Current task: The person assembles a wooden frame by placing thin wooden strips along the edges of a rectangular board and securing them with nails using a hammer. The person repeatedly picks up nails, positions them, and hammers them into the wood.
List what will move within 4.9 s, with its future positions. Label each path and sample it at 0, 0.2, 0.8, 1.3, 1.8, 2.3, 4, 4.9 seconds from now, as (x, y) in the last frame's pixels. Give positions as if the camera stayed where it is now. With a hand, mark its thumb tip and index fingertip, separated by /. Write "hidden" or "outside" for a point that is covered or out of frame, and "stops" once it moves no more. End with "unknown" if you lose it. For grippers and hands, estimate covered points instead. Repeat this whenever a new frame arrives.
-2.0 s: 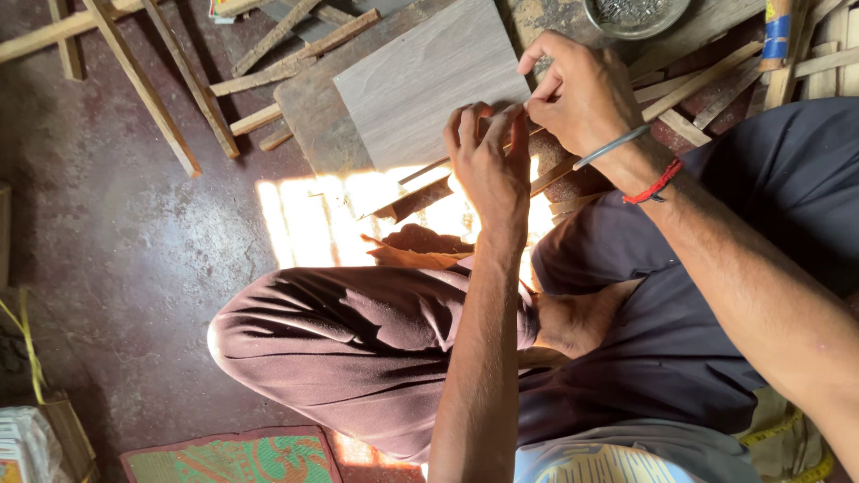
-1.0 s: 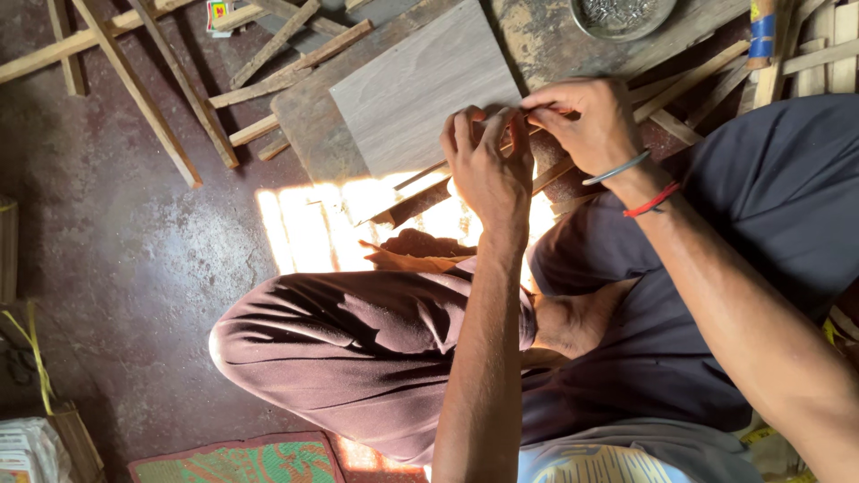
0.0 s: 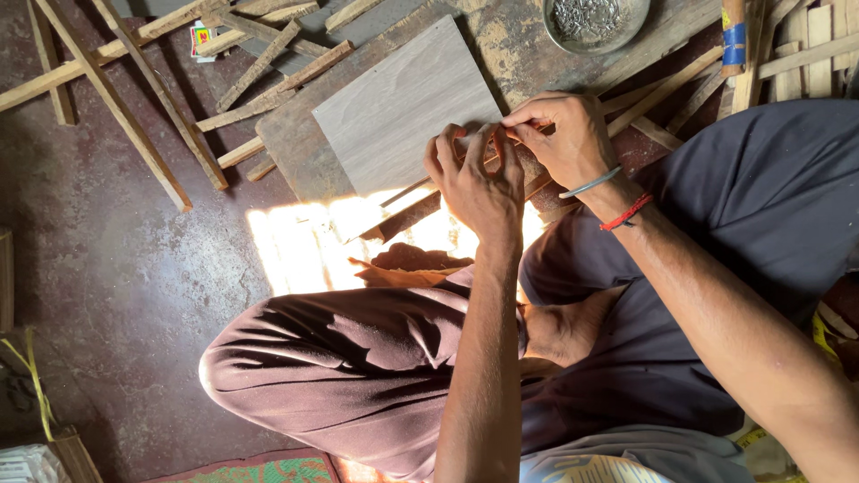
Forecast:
hammer with blue-taped wooden handle: (734, 30) (734, 30) (734, 30) (734, 30) (734, 30) (734, 30) hidden (523, 134)
right hand: (516, 126)/(505, 114) (516, 125)/(506, 114) (516, 132)/(508, 111) (521, 130)/(514, 114) (518, 131)/(512, 116) (512, 126)/(509, 116) outside (533, 143)/(533, 87)

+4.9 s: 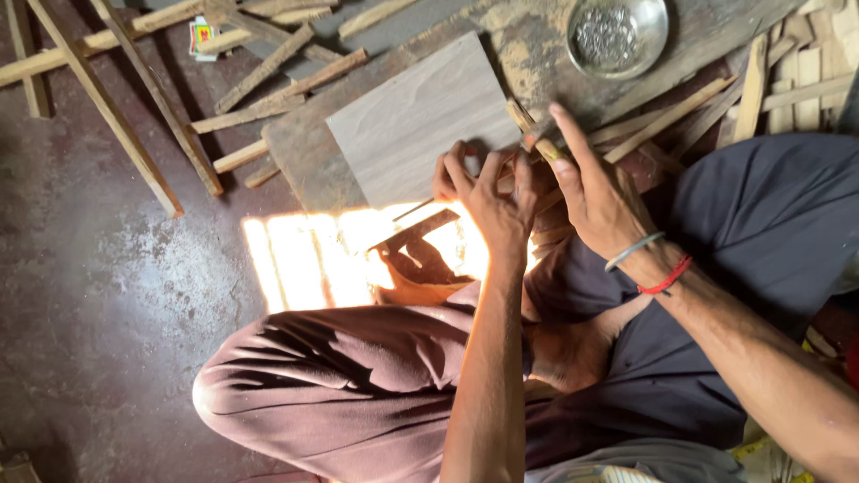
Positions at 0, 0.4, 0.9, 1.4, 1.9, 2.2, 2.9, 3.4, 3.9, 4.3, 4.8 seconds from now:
hammer with blue-taped wooden handle: (550, 152) (552, 149) (558, 141) (559, 151) (561, 146) (562, 138) (554, 148) (576, 150) (561, 153) (553, 151) (558, 138)
left hand: (525, 163)/(508, 157) (523, 163)/(508, 157) (522, 164)/(507, 157) (523, 164)/(509, 158) (524, 168)/(507, 157) (520, 167)/(505, 156) (519, 167)/(503, 159) (521, 167)/(507, 157) (505, 165)/(502, 155) (511, 179)/(503, 152) (501, 177)/(498, 149)
right hand: (562, 161)/(565, 105) (559, 160)/(562, 102) (562, 151)/(568, 89) (563, 158)/(567, 101) (561, 158)/(571, 98) (564, 156)/(574, 100) (558, 160)/(563, 108) (577, 166)/(604, 93) (560, 169)/(569, 110) (559, 172)/(545, 126) (564, 157)/(556, 126)

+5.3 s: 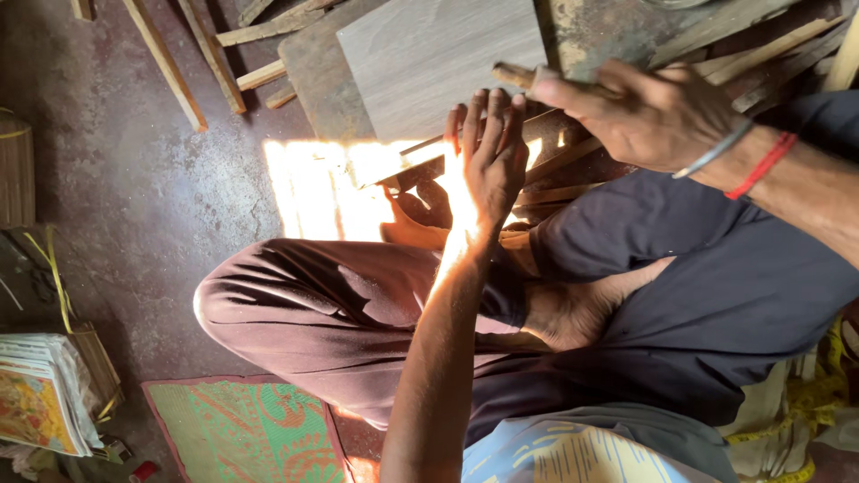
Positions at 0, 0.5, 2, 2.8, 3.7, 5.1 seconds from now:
hammer with blue-taped wooden handle: (580, 91) (576, 85) (578, 65) (562, 64) (565, 73) (569, 72)
grey wood-grain rectangular board: (443, 55) (439, 58) (441, 58) (442, 70) stops
right hand: (591, 108)/(551, 87) (586, 100)/(539, 60) (581, 85)/(562, 25) (576, 68)/(552, 17) (574, 74)/(551, 37) (583, 71)/(580, 36)

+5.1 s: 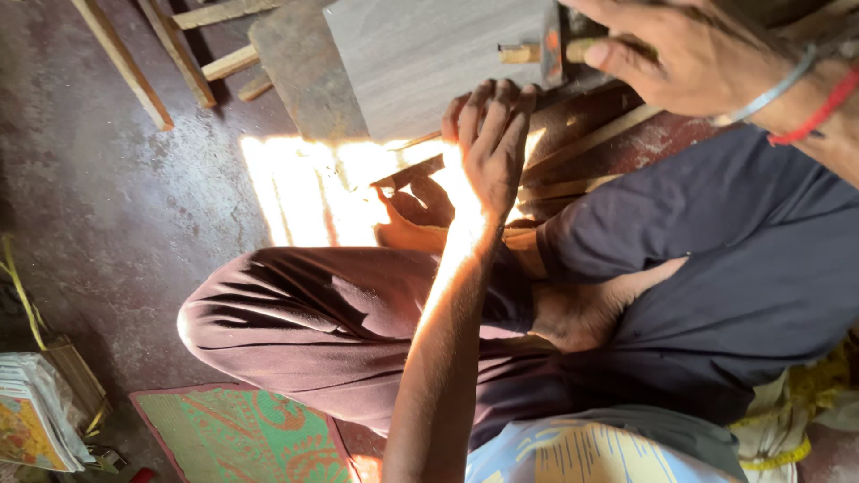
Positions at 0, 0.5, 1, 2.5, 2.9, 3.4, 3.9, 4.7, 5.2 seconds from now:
hammer with blue-taped wooden handle: (581, 51) (585, 47) (618, 44) (566, 25) outside (573, 43) (587, 56) (661, 24) outside
grey wood-grain rectangular board: (440, 52) (439, 46) (439, 52) (433, 44) (435, 41) (433, 41) (431, 32) (440, 30) (453, 31)
left hand: (528, 114)/(529, 88) (526, 112)/(527, 83) (519, 111)/(518, 80) (514, 120)/(517, 75) (516, 122)/(519, 72) (516, 118)/(517, 73) (514, 118)/(516, 71) (513, 108)/(518, 72) (513, 120)/(512, 84)
right hand: (598, 50)/(593, 8) (592, 60)/outside (617, 62)/outside (581, 62)/(556, 15) (591, 40)/(571, 4) (576, 68)/(563, 22) (587, 69)/(564, 21) (640, 40)/outside (644, 48)/(652, 6)

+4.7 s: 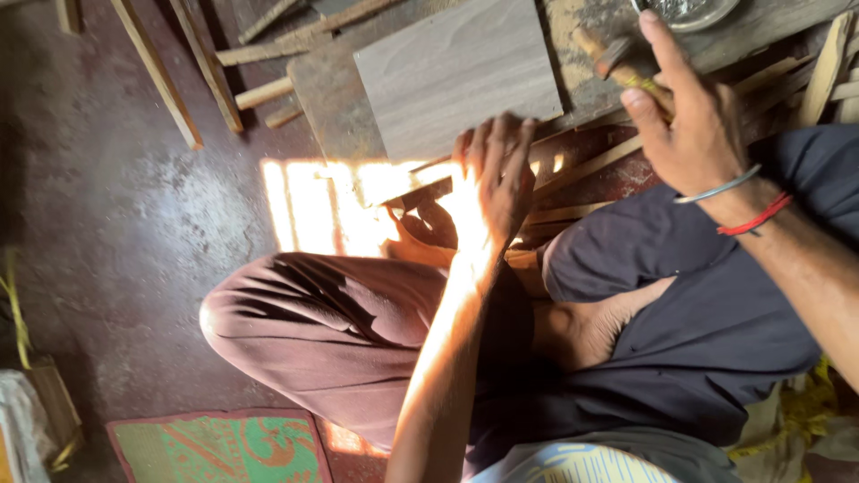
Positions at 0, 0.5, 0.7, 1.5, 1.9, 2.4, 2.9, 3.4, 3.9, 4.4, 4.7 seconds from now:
hammer with blue-taped wooden handle: (639, 85) (621, 61) (621, 53) stops
small metal nail: hidden hidden hidden hidden outside outside (565, 111) (538, 76) (544, 77) (541, 73) (547, 64)
left hand: (516, 145)/(524, 113) (517, 154)/(519, 121) (504, 157)/(505, 129) (398, 159)/(386, 155) (400, 161)/(400, 164) (403, 165)/(402, 163) (406, 168)/(406, 158) (405, 167)/(402, 155) (409, 167)/(407, 159) (408, 168)/(383, 163) (416, 181)/(403, 145)
right hand: (626, 91)/(651, 12) (628, 98)/(635, 65) (680, 81)/(684, 58) outside outside outside (574, 106)/(575, 97) (545, 83)/(544, 75) (549, 80)/(549, 75) (545, 70)/(549, 68) (548, 61)/(553, 61)

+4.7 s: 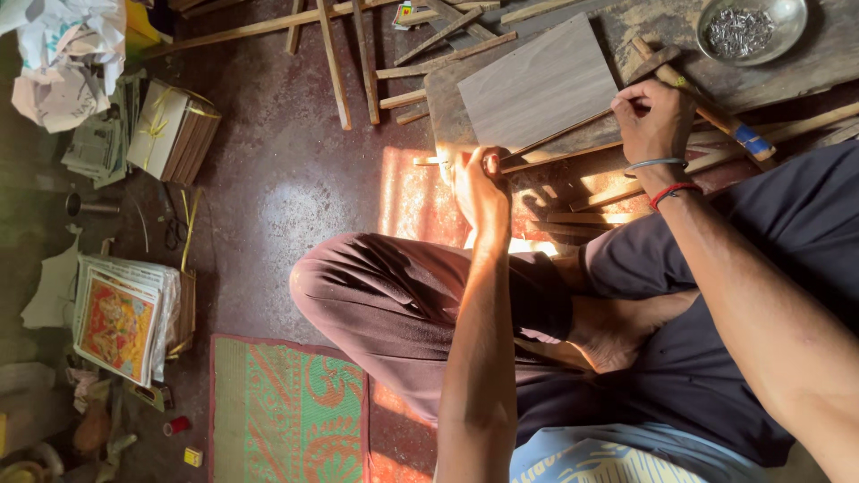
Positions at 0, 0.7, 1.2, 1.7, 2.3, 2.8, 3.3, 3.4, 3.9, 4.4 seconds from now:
grey wood-grain rectangular board: (538, 87) (548, 102) (542, 111) (538, 102) (538, 103) (544, 106) (549, 96) (551, 99) (562, 94) (547, 94)
small metal nail: (613, 102) (605, 102) (598, 105) (590, 109) (592, 110) (587, 115) (583, 111) (582, 114) (581, 112) hidden
left hand: (491, 175)/(487, 146) (518, 163)/(519, 136) (521, 163)/(524, 141) (528, 146)/(509, 131) (512, 176)/(513, 135) (528, 168)/(531, 148) (537, 179)/(524, 141) (539, 178)/(522, 141) (534, 182)/(514, 141) (503, 150)/(497, 135)
right hand: (615, 99)/(619, 100) (607, 106)/(614, 101) (600, 108)/(605, 103) (594, 113)/(597, 107) (594, 112)/(600, 105) (589, 112)/(595, 109) (589, 117)/(591, 114) (591, 118)/(590, 114) (584, 116)/(587, 111) (530, 138)/(528, 135)

